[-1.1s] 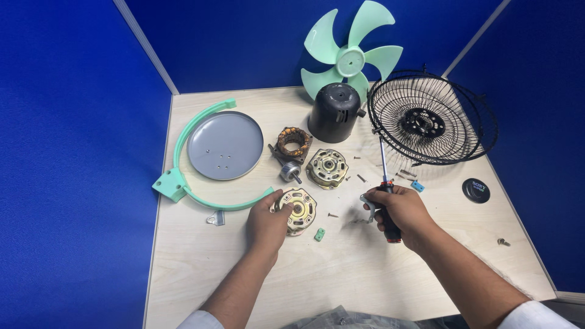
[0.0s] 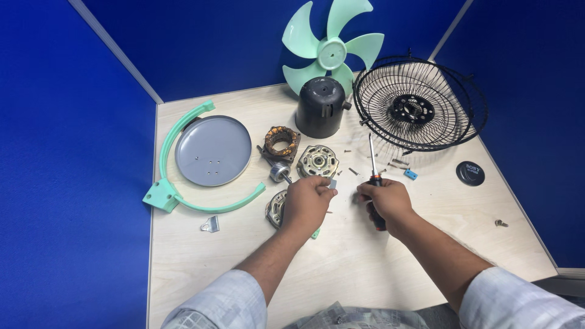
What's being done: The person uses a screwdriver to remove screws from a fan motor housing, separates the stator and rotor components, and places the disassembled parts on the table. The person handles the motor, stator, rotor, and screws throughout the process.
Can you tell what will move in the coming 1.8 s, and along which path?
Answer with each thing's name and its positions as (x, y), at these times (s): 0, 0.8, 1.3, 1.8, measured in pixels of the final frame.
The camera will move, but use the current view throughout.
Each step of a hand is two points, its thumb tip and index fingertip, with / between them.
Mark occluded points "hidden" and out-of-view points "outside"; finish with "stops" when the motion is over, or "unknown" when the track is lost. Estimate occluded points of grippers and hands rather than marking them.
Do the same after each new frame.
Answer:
black and orange screwdriver: (376, 181) (373, 170) (403, 200) (406, 194)
left hand: (335, 193)/(329, 184) (335, 194)/(332, 178) (292, 219)/(287, 207) (277, 244)/(272, 232)
right hand: (360, 187)/(362, 194) (361, 180)/(364, 184) (401, 212)/(404, 209) (403, 212)/(414, 199)

